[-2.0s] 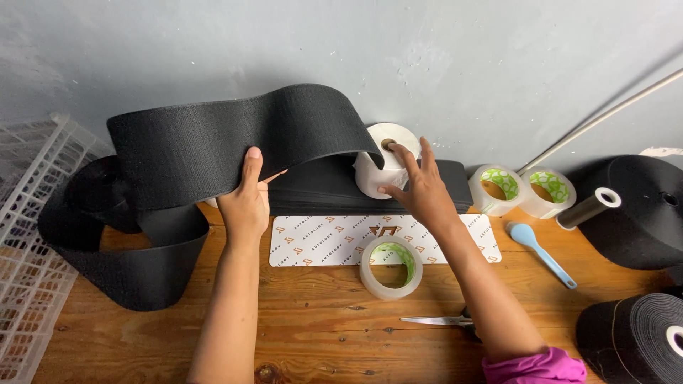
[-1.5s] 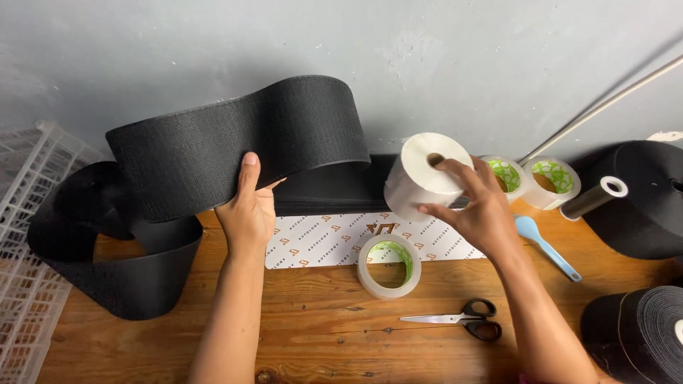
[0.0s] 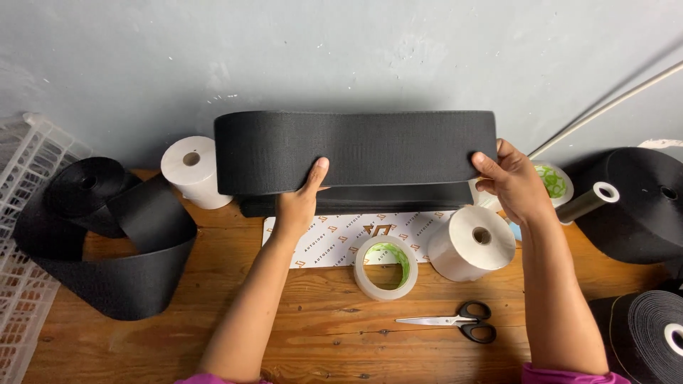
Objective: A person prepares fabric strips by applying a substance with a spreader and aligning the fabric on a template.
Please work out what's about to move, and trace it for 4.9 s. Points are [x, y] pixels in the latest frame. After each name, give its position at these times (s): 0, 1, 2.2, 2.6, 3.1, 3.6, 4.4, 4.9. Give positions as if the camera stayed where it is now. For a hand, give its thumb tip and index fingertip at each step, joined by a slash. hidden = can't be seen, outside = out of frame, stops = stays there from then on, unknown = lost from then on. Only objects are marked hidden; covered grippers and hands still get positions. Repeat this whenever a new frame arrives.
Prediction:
cut black fabric strip: [357, 149] [352, 176] [353, 174] [354, 176] [352, 173] [333, 180] stops
white label roll: [472, 243] [472, 243] [472, 243] [472, 243] [472, 243] [472, 243] [487, 232] [439, 159]
left hand: [325, 167]/[316, 160] [260, 171]/[249, 158] [306, 200]/[296, 170] [315, 205]/[303, 171] [354, 213]/[355, 178] [353, 206]/[356, 179] [349, 208]/[355, 178] [346, 211]/[355, 178]
right hand: [474, 153]/[481, 160] [466, 181]/[474, 169] [459, 204]/[459, 176] [460, 203]/[463, 181] [458, 204]/[462, 185] [472, 249]/[466, 212] [485, 262]/[504, 225] [421, 174]/[450, 146]

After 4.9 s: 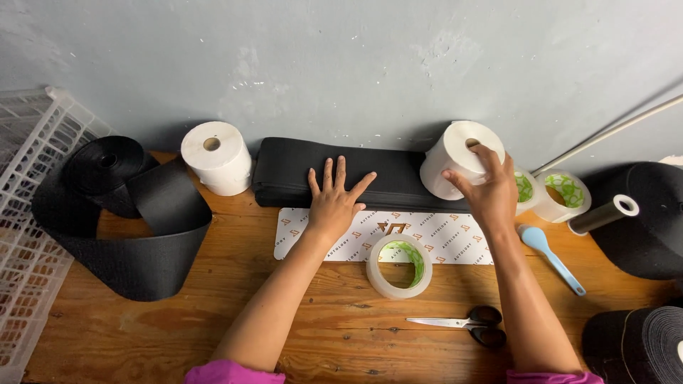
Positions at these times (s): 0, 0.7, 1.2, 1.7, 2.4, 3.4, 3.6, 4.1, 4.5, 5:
white label roll: [217, 158] [217, 158] [217, 158] [217, 158] [217, 158] [216, 154] [216, 155] [234, 126] [301, 144] [301, 146]
clear tape roll with green core: [399, 266] [399, 266] [395, 213] [367, 161] [316, 154] [384, 165] stops
left hand: [361, 206]/[373, 173] [351, 208]/[355, 170] [309, 211]/[306, 178] [295, 211]/[302, 178] [285, 208]/[287, 187] [247, 167]/[198, 138] [243, 163]/[199, 139] [260, 136]/[208, 112] [323, 158]/[285, 126] [248, 194]/[209, 148]
right hand: [443, 173]/[476, 147] [412, 312]/[412, 257] [401, 249]/[407, 229] [368, 191]/[379, 170] [323, 184]/[328, 160] [340, 282]/[336, 246] [334, 301]/[328, 266] stops

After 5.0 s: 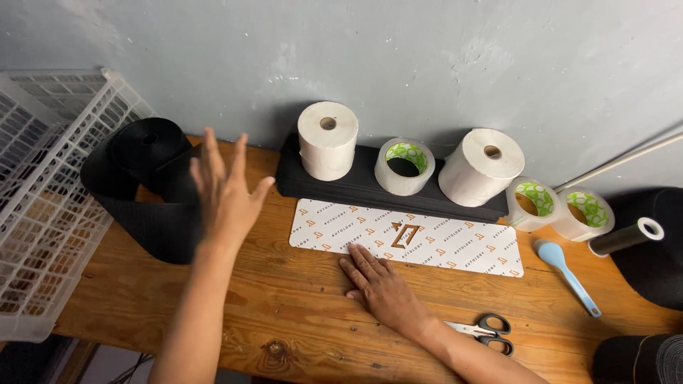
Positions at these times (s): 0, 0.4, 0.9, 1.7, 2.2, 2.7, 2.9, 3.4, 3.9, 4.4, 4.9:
small black fabric roll with loose end: [152, 153] [150, 154] [156, 153] [177, 164] [179, 163] [151, 154] [164, 158] [166, 152] [168, 149] [171, 156] [182, 156]
white printed template card: [404, 237] [404, 237] [404, 237] [404, 237] [404, 237] [404, 237] [404, 237] [404, 237] [410, 226] [366, 289] [376, 274]
left hand: [273, 181]/[243, 133] [213, 218]/[210, 217] [225, 242]/[236, 249] [291, 269]/[293, 282] [166, 177]/[170, 154] [203, 147]/[184, 128] [390, 233]/[393, 200] [399, 239]/[396, 227] [385, 240]/[382, 230] [410, 254]/[400, 236] [420, 243]/[400, 227]
right hand: [346, 295]/[342, 259] [346, 296]/[342, 260] [330, 284]/[322, 240] [354, 317]/[360, 297] [432, 333]/[431, 320] [462, 287]/[467, 280] [452, 265]/[453, 254] [468, 253]/[472, 231] [451, 261]/[455, 244] [448, 259]/[452, 244] [461, 256]/[482, 227]

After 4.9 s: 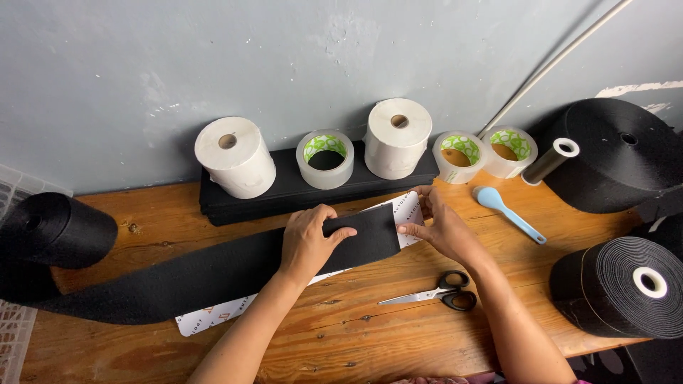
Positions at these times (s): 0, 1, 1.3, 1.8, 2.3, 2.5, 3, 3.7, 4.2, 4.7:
small black fabric roll with loose end: [58, 230] [61, 230] [62, 231] [63, 230] [71, 226] stops
white printed template card: [318, 278] [256, 292] [259, 240] [334, 253] [356, 216] [356, 209] [356, 207] [358, 217] [354, 219] [348, 221]
left hand: [357, 231]/[333, 222] [357, 231]/[342, 219] [348, 234]/[337, 220] [285, 245]/[278, 226] [284, 250]/[280, 238] [283, 242]/[271, 236] [282, 241]/[268, 241] [283, 252]/[307, 223] [305, 241]/[309, 226] [302, 232]/[307, 230]
right hand: [399, 231]/[413, 195] [409, 213]/[415, 220] [415, 209]/[417, 218] [453, 192]/[448, 199] [472, 198]/[469, 195] [470, 197]/[477, 205] [469, 198]/[471, 201] [472, 199]/[472, 198] [478, 201]/[477, 199] [476, 204]/[481, 206]

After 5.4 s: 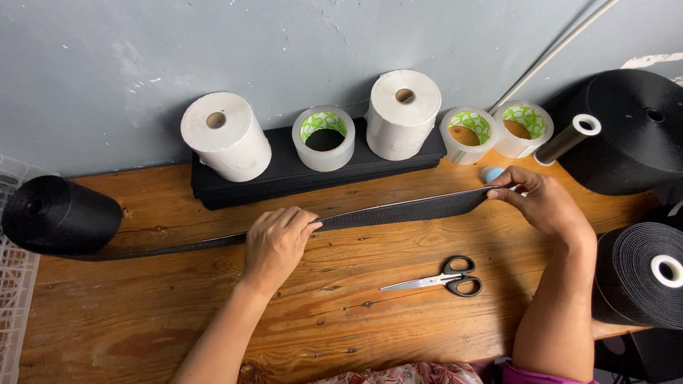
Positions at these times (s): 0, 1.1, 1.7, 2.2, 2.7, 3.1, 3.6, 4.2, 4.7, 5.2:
white printed template card: [354, 211] [354, 211] [365, 208] [372, 210] [358, 216] [362, 211] [377, 214] [441, 217] stops
left hand: [316, 224]/[313, 219] [313, 220]/[314, 220] [317, 220]/[321, 210] [323, 222]/[329, 217] [333, 218]/[343, 215] [330, 223]/[331, 213] [286, 228]/[290, 222] [276, 230]/[278, 223] [265, 230]/[266, 227] [265, 231]/[265, 230]
right hand: [491, 194]/[494, 194] [491, 197]/[495, 197] [477, 212]/[472, 188] [433, 228]/[429, 194] [369, 230]/[375, 215] [389, 210]/[375, 205] [395, 220]/[396, 212] [360, 219]/[359, 217] stops

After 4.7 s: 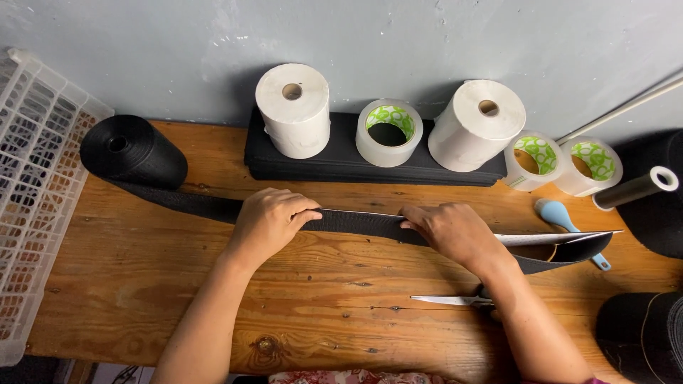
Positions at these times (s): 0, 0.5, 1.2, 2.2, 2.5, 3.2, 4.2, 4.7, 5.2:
small black fabric roll with loose end: [132, 154] [134, 153] [134, 155] [152, 153] [157, 152] [156, 148] [156, 151] stops
white printed template card: [504, 239] [506, 240] [499, 237] [399, 206] [404, 200] [403, 199] [400, 203] stops
left hand: [316, 212]/[316, 209] [315, 213]/[315, 212] [317, 217]/[322, 199] [308, 204]/[311, 202] [309, 202]/[308, 198] [308, 199]/[303, 196] [306, 199]/[303, 195] [303, 202]/[302, 195] [300, 203]/[298, 196]
right hand: [411, 221]/[407, 216] [409, 221]/[408, 220] [409, 221]/[403, 220] [497, 220]/[503, 213] [508, 218]/[520, 218] [507, 221]/[514, 223] [505, 224]/[521, 229] [505, 224]/[518, 222] [504, 228]/[515, 229]

